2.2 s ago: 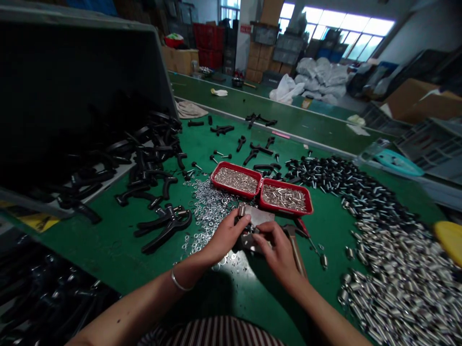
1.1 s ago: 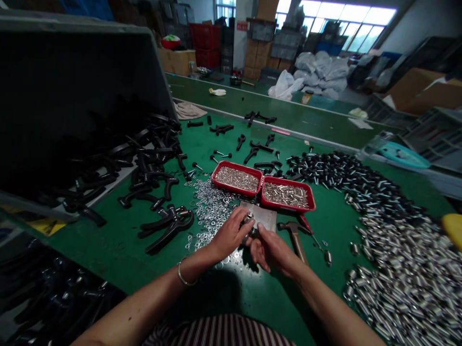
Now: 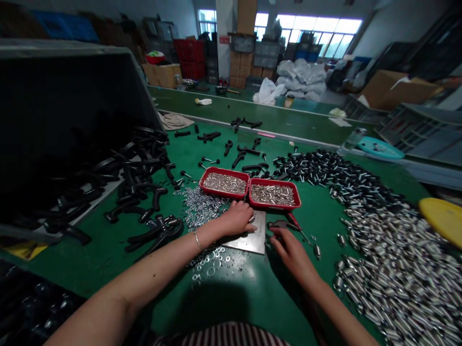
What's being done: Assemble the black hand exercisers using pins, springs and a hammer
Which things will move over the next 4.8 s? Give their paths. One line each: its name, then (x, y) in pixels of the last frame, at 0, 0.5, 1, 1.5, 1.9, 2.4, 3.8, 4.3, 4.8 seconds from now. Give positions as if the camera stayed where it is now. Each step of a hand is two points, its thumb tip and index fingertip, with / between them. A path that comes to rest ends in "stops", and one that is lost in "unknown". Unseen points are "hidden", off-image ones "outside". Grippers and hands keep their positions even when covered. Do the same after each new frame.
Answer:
black exerciser handle with spring: (250, 220) (245, 224) (245, 224) (246, 226) (243, 225) (243, 224) (255, 236) (249, 258) (251, 259)
black hooked exerciser handle: (254, 168) (254, 168) (254, 168) (254, 168) (254, 168) (254, 168) (257, 147) (231, 247) (239, 233)
wooden-handled hammer: (284, 234) (293, 256) (292, 258) (284, 238) (272, 232) (277, 235) (288, 247) stops
left hand: (255, 224)/(252, 218) (260, 193)/(261, 197) (247, 211)/(247, 212) (249, 216)/(247, 218) (246, 236)/(245, 208) (246, 237)/(244, 207) (258, 158)/(257, 152) (239, 227)/(238, 238) (244, 236)/(245, 238)
right hand: (273, 239)/(270, 231) (289, 263)/(289, 246) (285, 235)/(279, 243) (282, 241)/(282, 248) (271, 237)/(274, 246) (274, 234)/(272, 241) (260, 217)/(257, 224) (249, 229)/(255, 241) (250, 233)/(255, 244)

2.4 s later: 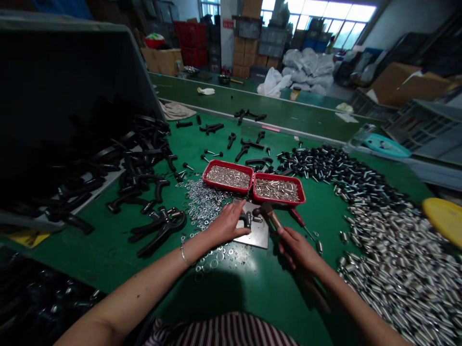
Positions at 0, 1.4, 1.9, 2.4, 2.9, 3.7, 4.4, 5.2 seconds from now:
black exerciser handle with spring: (247, 219) (258, 231) (252, 254) (255, 254) (256, 250) (245, 237) stops
black hooked exerciser handle: (256, 161) (263, 141) (235, 242) (243, 229) (249, 243) (242, 222) (242, 222) (250, 217)
wooden-handled hammer: (281, 232) (291, 243) stops
left hand: (249, 232)/(248, 202) (265, 153)/(263, 146) (244, 223)/(242, 233) (249, 231)/(249, 234) (260, 267)/(248, 239) (263, 185)/(262, 188) (248, 201)/(248, 201) (250, 219)/(246, 221)
right hand: (279, 230)/(275, 238) (264, 213)/(261, 220) (254, 225)/(259, 237) (255, 229)/(260, 240) (253, 242)/(250, 245) (270, 189)/(272, 190) (282, 185)/(278, 184) (263, 212)/(263, 218)

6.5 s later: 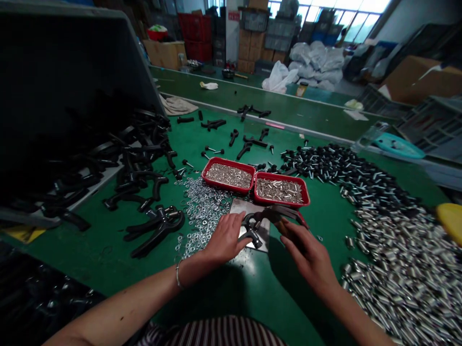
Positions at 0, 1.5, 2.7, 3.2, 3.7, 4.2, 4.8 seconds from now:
black exerciser handle with spring: (252, 236) (236, 228) stops
black hooked exerciser handle: (248, 221) (251, 237) (250, 237) (249, 237) (251, 235) (250, 236) (249, 240)
wooden-handled hammer: (289, 234) (283, 270) stops
red-handled screwdriver: (302, 221) (267, 205) (266, 202) (263, 205) (271, 198) (265, 206) (255, 204)
left hand: (251, 239)/(248, 215) (242, 228)/(241, 216) stops
right hand: (286, 241)/(279, 222) (260, 207)/(263, 207) (259, 204)/(266, 204) (252, 211)/(260, 209) (264, 199)/(267, 200) (256, 208)/(262, 208) (245, 211)/(252, 208)

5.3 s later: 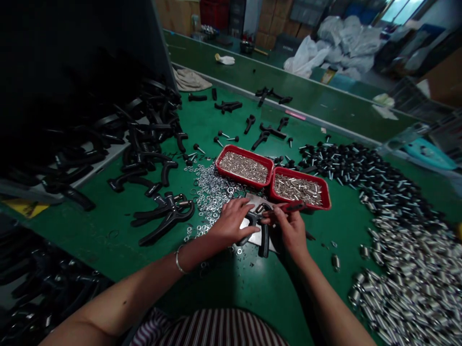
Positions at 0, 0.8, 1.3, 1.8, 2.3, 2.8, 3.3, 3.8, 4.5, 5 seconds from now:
left hand: (257, 229)/(255, 210) (250, 239)/(250, 225) (249, 239)/(250, 225) (249, 240)/(250, 224) (249, 240)/(251, 226) (249, 240)/(250, 226) (249, 240)/(250, 227) (249, 240)/(250, 227) (253, 230)/(247, 220) (254, 203)/(253, 205)
right hand: (277, 210)/(277, 208) (289, 199)/(282, 201) (278, 213)/(277, 211) (279, 212)/(278, 211) (279, 212)/(278, 210) (279, 203)/(273, 206) (280, 210)/(279, 209) (275, 212)/(275, 211) (286, 205)/(284, 205) (286, 206)/(285, 207)

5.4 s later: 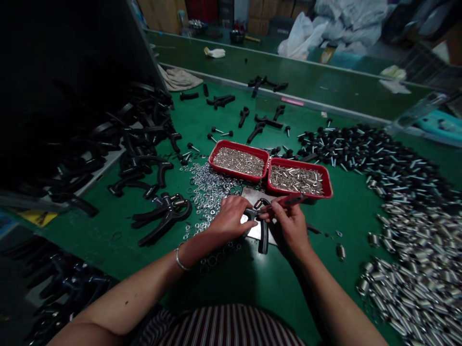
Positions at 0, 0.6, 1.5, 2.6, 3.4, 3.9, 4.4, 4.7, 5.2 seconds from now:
red-handled screwdriver: (287, 201) (284, 201) (303, 176) (308, 211) (264, 213) (309, 191) (312, 222) hidden hidden
left hand: (256, 224)/(253, 211) (256, 223)/(253, 210) (256, 224)/(251, 210) (258, 232)/(257, 211) (254, 227)/(253, 211) (255, 227)/(253, 211) (257, 225)/(257, 209) (239, 171)/(239, 172) (232, 158)/(230, 159)
right hand: (275, 205)/(275, 204) (273, 205)/(273, 203) (308, 175)/(293, 180) (293, 213)/(293, 206) (258, 218)/(256, 217) (294, 187)/(284, 171) (321, 230)/(310, 218) (308, 210)/(298, 201) (251, 165)/(252, 166)

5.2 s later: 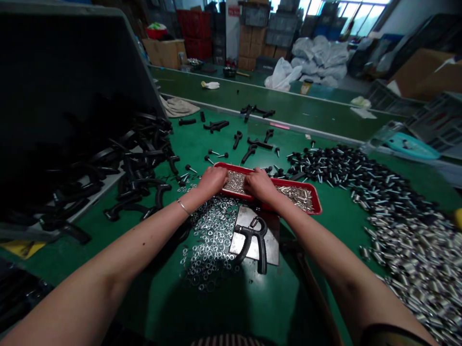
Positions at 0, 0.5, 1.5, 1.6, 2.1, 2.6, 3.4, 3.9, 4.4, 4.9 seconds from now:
black exerciser handle with spring: (245, 240) (245, 240) (247, 242) (246, 243) (246, 244) (251, 233) (249, 241) (244, 251) stops
wooden-handled hammer: (309, 281) (309, 281) (309, 281) (309, 281) (309, 281) (309, 281) (309, 281) (331, 305) (295, 236) (288, 239)
left hand: (227, 179)/(225, 179) (236, 193)/(240, 193) (259, 216)/(255, 217) (259, 217)/(256, 218) (249, 230)/(254, 225) (249, 248)/(255, 238) (269, 276)/(268, 280) (259, 233)/(256, 232) (257, 234)/(253, 234) (255, 233)/(252, 234)
right hand: (245, 185)/(247, 185) (242, 189)/(243, 188) (269, 194)/(269, 191) (278, 205)/(279, 204) (259, 235)/(257, 236) (255, 238)/(254, 238) (273, 270)/(274, 274) (322, 298)/(310, 302) (289, 240)/(285, 237) (284, 238)/(284, 247)

